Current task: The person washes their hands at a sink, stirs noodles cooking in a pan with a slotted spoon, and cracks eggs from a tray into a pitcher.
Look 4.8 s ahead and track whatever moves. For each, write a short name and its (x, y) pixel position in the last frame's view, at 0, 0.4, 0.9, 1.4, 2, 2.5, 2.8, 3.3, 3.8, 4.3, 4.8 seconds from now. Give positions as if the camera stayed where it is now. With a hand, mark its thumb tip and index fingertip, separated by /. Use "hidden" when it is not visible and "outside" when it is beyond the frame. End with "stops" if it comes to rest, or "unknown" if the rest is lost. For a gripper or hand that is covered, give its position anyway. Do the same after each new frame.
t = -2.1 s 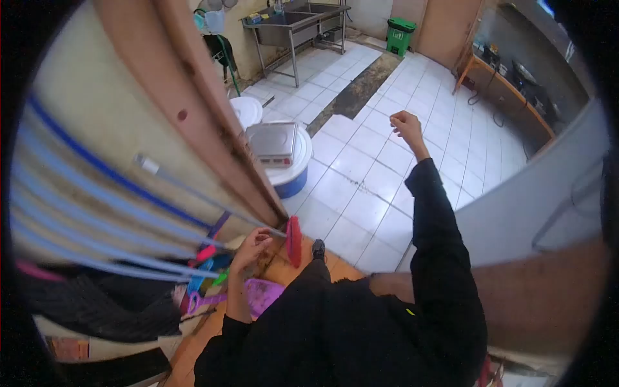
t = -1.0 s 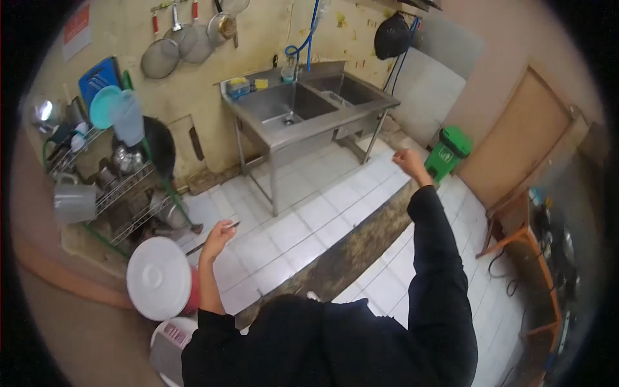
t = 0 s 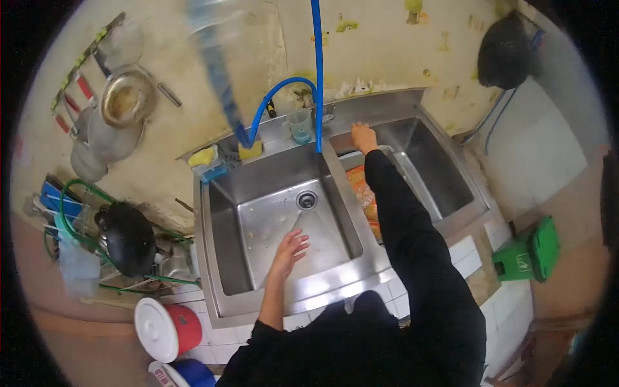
left hand: (300, 240)/(300, 233) (316, 185)/(318, 183) (304, 165)/(313, 160) (304, 178)/(316, 168) (293, 185)/(298, 179) (308, 186)/(318, 179) (305, 189)/(315, 185) (307, 193)/(310, 195) (300, 191)/(305, 194) (297, 191)/(302, 190) (296, 184)/(301, 181)
right hand: (354, 137)/(354, 130) (337, 110)/(333, 101) (347, 135)/(345, 126) (320, 168)/(317, 170) (301, 177)/(300, 179) (309, 188)/(306, 186) (314, 198)/(312, 198) (310, 205)/(306, 202) (307, 200)/(302, 195) (304, 192)/(300, 191) (302, 204)/(311, 206)

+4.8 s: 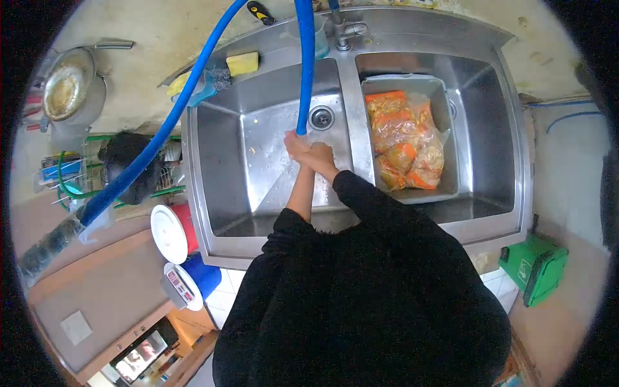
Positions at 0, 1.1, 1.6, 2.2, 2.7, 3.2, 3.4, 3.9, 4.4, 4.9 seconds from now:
left hand: (289, 130)/(296, 126) (303, 128)/(303, 140) (279, 152)/(280, 153) (458, 243)/(456, 237) (506, 307)/(506, 304) (489, 382)/(488, 378) (479, 382)/(479, 378) outside/(455, 384) outside outside
right hand: (293, 158)/(309, 153) (375, 42)/(376, 42) (383, 27)/(374, 24) (440, 374)/(438, 373) outside outside outside outside outside outside

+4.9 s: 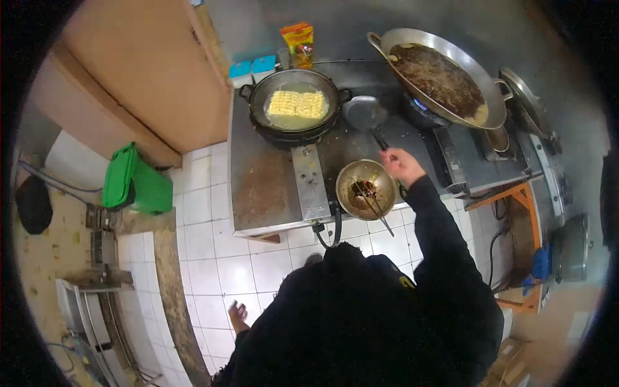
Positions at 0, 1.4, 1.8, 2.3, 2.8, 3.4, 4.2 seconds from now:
metal slotted spoon: (367, 115) (300, 84) (292, 103) (288, 107) (283, 102) (297, 71) (291, 96)
block of yellow noodles: (296, 104) (289, 107) (285, 122) (282, 115) (289, 116) stops
left hand: (236, 303)/(235, 301) (238, 302)/(239, 301) (236, 287)/(237, 287) (241, 294)/(241, 292) (243, 298)/(244, 296) (267, 250)/(272, 253) (318, 224)/(317, 232)
right hand: (385, 154)/(385, 154) (356, 132)/(368, 132) (370, 154)/(382, 146) (357, 145)/(358, 143) (351, 139)/(353, 134) (352, 116)/(367, 111) (350, 143)/(358, 134)

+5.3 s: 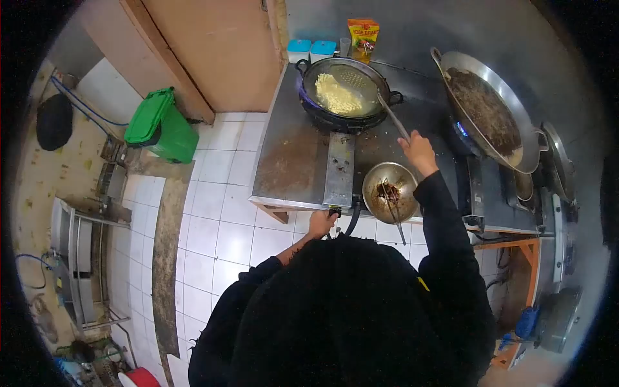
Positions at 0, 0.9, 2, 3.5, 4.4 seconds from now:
metal slotted spoon: (356, 79) (342, 90) (351, 83) (347, 83) (344, 87)
left hand: (338, 215)/(332, 219) (335, 211)/(335, 219) (307, 221)/(310, 223) (267, 250)/(268, 252) (264, 261)/(264, 263)
right hand: (399, 139)/(411, 139) (388, 144)/(398, 141) (394, 141)/(405, 140) (400, 140)/(410, 142) (391, 139)/(402, 139)

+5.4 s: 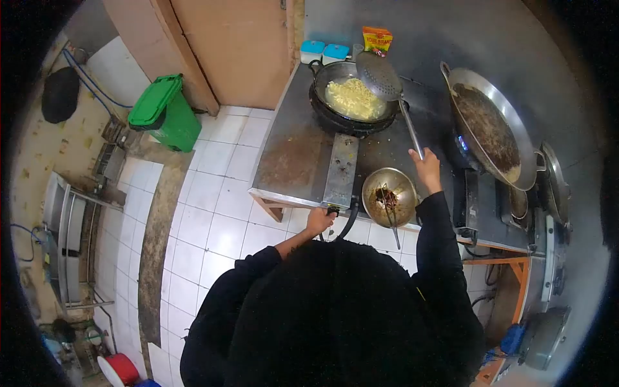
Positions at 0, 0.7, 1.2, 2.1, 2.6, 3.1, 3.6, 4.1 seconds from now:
metal slotted spoon: (380, 77) (379, 80) (398, 79) hidden hidden hidden hidden hidden
left hand: (337, 214)/(331, 220) (336, 214)/(330, 218) (334, 216)/(332, 221) (246, 331)/(246, 326) (153, 376)/(151, 375) outside unknown
right hand: (410, 150)/(422, 158) (408, 153)/(420, 158) (419, 165)/(427, 169) (427, 195)/(434, 201) (168, 386)/(165, 378) outside unknown

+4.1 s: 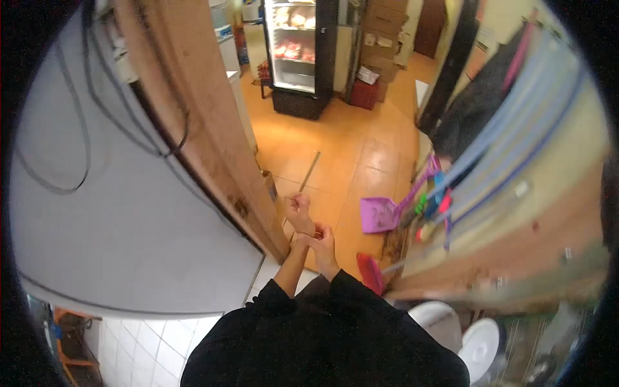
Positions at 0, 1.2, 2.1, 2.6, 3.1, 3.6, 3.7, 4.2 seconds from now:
left hand: (309, 195)/(307, 196) (245, 43)/(243, 45) (212, 41)/(210, 43) (192, 51)/(191, 53) (192, 29)/(190, 29) (187, 45)/(185, 46) (189, 47)/(188, 48) (178, 79)/(175, 81)
right hand: (302, 234)/(310, 230) (245, 53)/(245, 55) (217, 45)/(215, 49) (202, 49)/(199, 53) (143, 50)/(143, 49) (133, 76)/(131, 79) (147, 84)/(146, 87) (177, 80)/(172, 85)

